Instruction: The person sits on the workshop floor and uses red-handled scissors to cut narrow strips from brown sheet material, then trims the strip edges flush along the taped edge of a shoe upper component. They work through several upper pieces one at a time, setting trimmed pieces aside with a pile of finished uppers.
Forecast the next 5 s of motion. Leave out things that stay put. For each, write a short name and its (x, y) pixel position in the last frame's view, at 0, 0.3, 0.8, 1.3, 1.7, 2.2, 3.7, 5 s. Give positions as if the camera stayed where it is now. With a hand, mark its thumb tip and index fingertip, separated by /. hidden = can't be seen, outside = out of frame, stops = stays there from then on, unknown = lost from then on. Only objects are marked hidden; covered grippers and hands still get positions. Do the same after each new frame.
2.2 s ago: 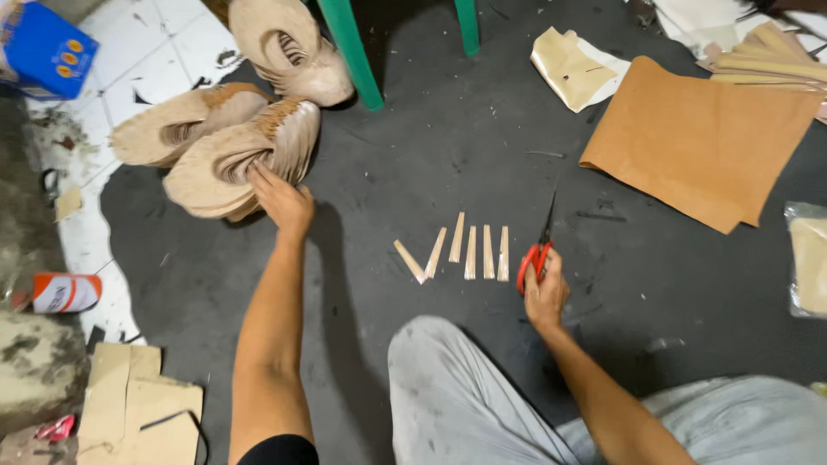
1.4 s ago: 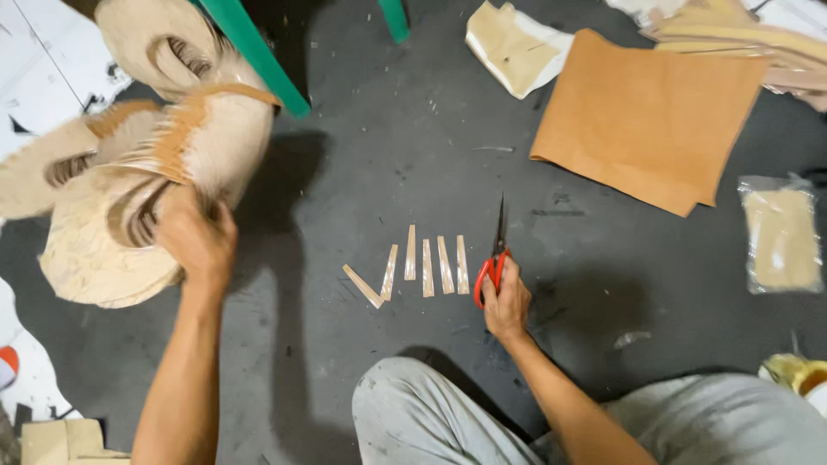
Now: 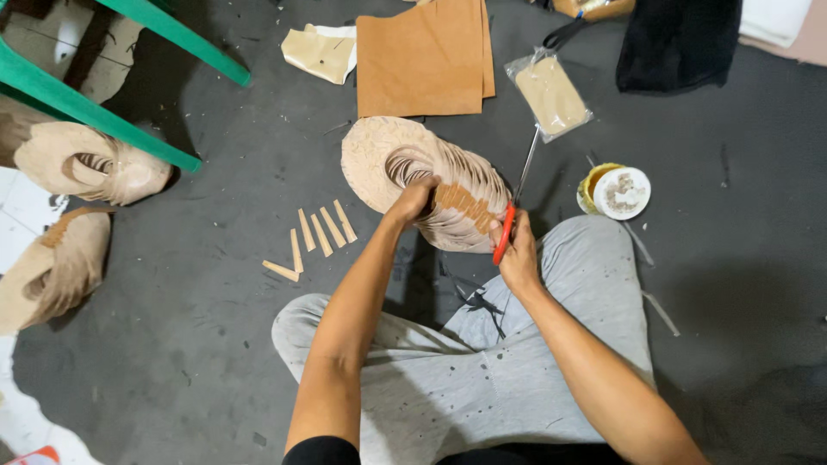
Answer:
red-handled scissors: (514, 203) (510, 203) (507, 232) (500, 283) (498, 288) (534, 281) (537, 289) (544, 265)
shoe upper with brown heel strip: hidden hidden (361, 230) (388, 278) (387, 289) (400, 286) (411, 292) (426, 304)
left hand: (446, 170)/(448, 186) (431, 176)/(433, 182) (362, 234)/(355, 218) (400, 289)/(392, 265) (408, 298)/(399, 276) (405, 305)/(393, 273) (408, 317)/(400, 287) (430, 309)/(422, 296)
right hand: (494, 223)/(499, 220) (490, 224)/(497, 220) (491, 256)/(495, 253) (503, 323)/(522, 279) (511, 330)/(529, 283) (527, 325)/(547, 292) (567, 334)/(571, 270) (511, 310)/(530, 264)

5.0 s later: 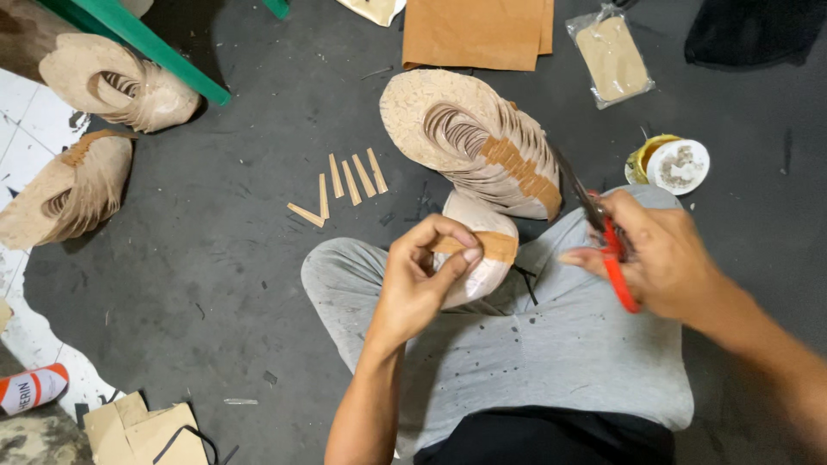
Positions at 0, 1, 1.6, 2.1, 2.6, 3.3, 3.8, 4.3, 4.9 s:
red-handled scissors: (601, 223) (581, 252) (588, 261) (595, 263) (585, 257) (580, 252) (633, 183) (569, 181) (604, 248)
shoe upper with brown heel strip: (477, 248) (470, 254) (480, 247) (483, 245) (496, 241) (499, 233) (510, 212) (549, 281) (473, 227)
left hand: (479, 254)/(474, 240) (466, 257)/(461, 228) (473, 253)/(462, 228) (475, 253)/(464, 228) (497, 257)/(488, 232) (501, 262)/(504, 233) (511, 244)/(493, 210) (515, 284)/(510, 242) (475, 251)/(463, 214)
right hand: (559, 267)/(584, 223) (606, 298)/(613, 234) (604, 320)/(623, 253) (622, 319)/(643, 261) (608, 306)/(636, 246) (597, 304)/(627, 243) (573, 243)/(592, 223) (559, 254)/(560, 219) (599, 303)/(634, 235)

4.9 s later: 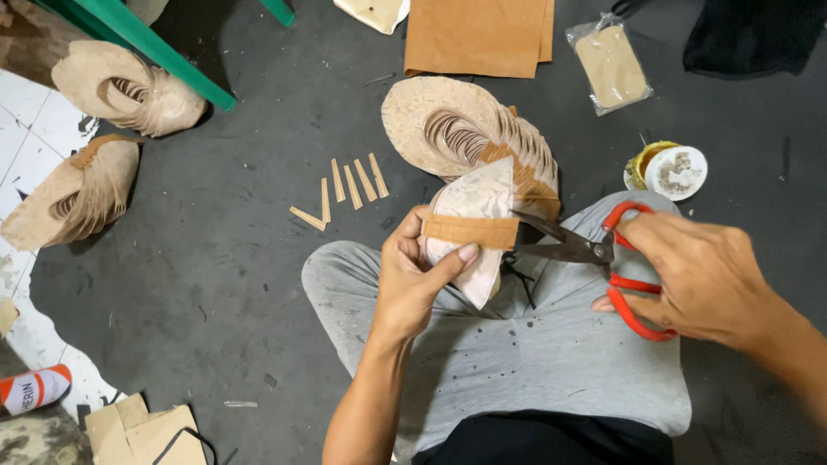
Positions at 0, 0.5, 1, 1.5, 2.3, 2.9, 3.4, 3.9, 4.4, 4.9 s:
red-handled scissors: (601, 252) (593, 257) (592, 259) (585, 260) (576, 259) (583, 244) (553, 254) (642, 165) (599, 229) outside
shoe upper with brown heel strip: (470, 230) (473, 236) (479, 241) (492, 241) (503, 242) (464, 216) (462, 219) (501, 230) (527, 249) outside
left hand: (472, 253)/(461, 217) (476, 265)/(467, 230) (482, 265)/(473, 239) (481, 267)/(478, 252) (500, 269)/(498, 251) (461, 244)/(450, 202) (452, 252)/(441, 204) (500, 270)/(495, 250) (524, 253)/(531, 235) (475, 150)/(471, 154)
right hand: (596, 307)/(631, 239) (604, 316)/(625, 237) (621, 320)/(646, 254) (602, 323)/(639, 253) (600, 316)/(625, 249) (563, 291)/(584, 259) (541, 305)/(578, 256) (554, 220)/(581, 202) (567, 257)/(579, 227) (806, 183)/outside

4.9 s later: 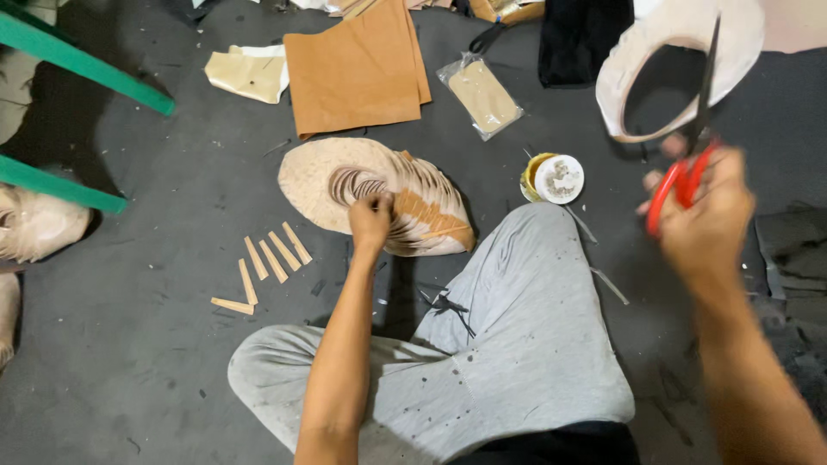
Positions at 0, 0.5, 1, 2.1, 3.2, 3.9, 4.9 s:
red-handled scissors: (695, 139) (528, 244) (520, 255) (392, 171) (402, 181) (410, 172) (401, 171)
shoe upper with brown heel strip: (680, 65) (630, 123) stops
shoe upper with brown heel strip: hidden hidden hidden (355, 191) (357, 192) (320, 194) (176, 243)
left hand: (387, 193)/(385, 197) (354, 182)/(358, 189) (364, 175)/(371, 179) (386, 189)/(393, 194) (391, 189)/(406, 187) (357, 183)/(363, 175) (142, 285)/(133, 254)
right hand: (652, 174)/(680, 162) (507, 271)/(517, 257) (501, 289)/(508, 273) (402, 199)/(398, 181) (404, 210)/(406, 187) (403, 199)/(412, 179) (398, 194)/(411, 169)

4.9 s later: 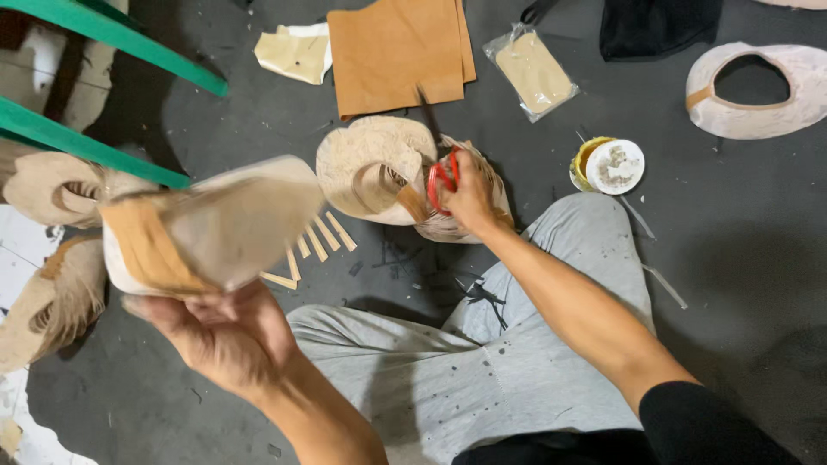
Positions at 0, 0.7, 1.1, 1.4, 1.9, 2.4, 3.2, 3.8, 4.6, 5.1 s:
red-handled scissors: (439, 155) (496, 272) (484, 271) (489, 273) (515, 266) (517, 280) (518, 276) (507, 280) (522, 206) (537, 211)
shoe upper with brown heel strip: (213, 230) (362, 285) (367, 297) (366, 298) (375, 296) (387, 296) (389, 287) (394, 285) (452, 266) (411, 296)
left hand: (182, 269)/(177, 238) (373, 297)/(352, 272) (391, 307)/(364, 280) (384, 301)/(357, 274) (366, 330)/(371, 293) (397, 328)/(386, 286) (396, 312)/(398, 284) (433, 321)/(432, 302) (383, 314)/(363, 290) (409, 302)/(402, 285)
right hand: (436, 179)/(450, 153) (509, 312)/(514, 261) (495, 313)/(518, 261) (509, 320)/(523, 270) (536, 311)/(528, 249) (548, 318)/(540, 248) (553, 318)/(546, 260) (540, 323)/(545, 262) (508, 265)/(503, 237) (524, 252)/(528, 221)

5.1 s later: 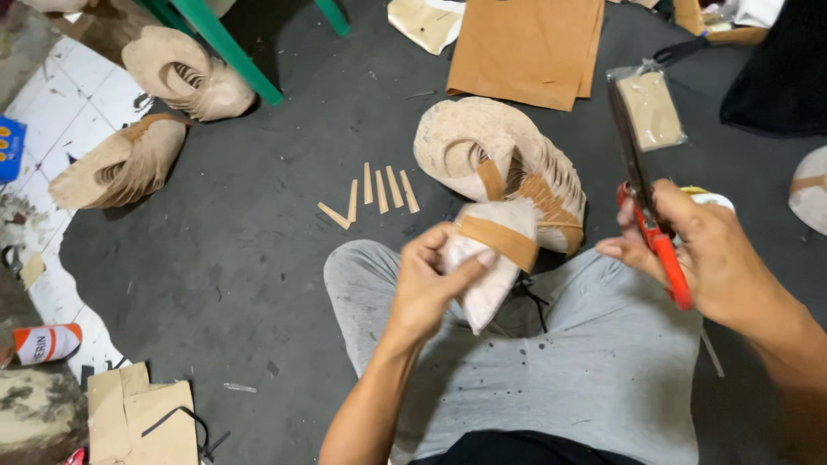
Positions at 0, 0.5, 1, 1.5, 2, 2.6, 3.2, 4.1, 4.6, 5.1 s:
red-handled scissors: (646, 217) (607, 267) (610, 270) (613, 276) (621, 282) (612, 283) (619, 285) (731, 275) (633, 336) outside
shoe upper with brown heel strip: (491, 256) (478, 240) (480, 257) (496, 254) (503, 262) (516, 257) (527, 269) (591, 223) (527, 328) outside
left hand: (489, 260)/(484, 244) (474, 254)/(468, 226) (470, 247)/(465, 230) (495, 265)/(487, 243) (480, 256)/(487, 238) (494, 263)/(507, 250) (512, 274)/(524, 260) (578, 258)/(563, 225) (558, 383)/(566, 359) (510, 150)/(499, 132)
right hand: (616, 252)/(632, 224) (603, 328)/(640, 256) (610, 330)/(645, 261) (629, 324)/(656, 260) (638, 348)/(673, 285) (628, 347)/(669, 278) (632, 351)/(673, 272) (693, 303)/(710, 298) (607, 388)/(631, 355) outside

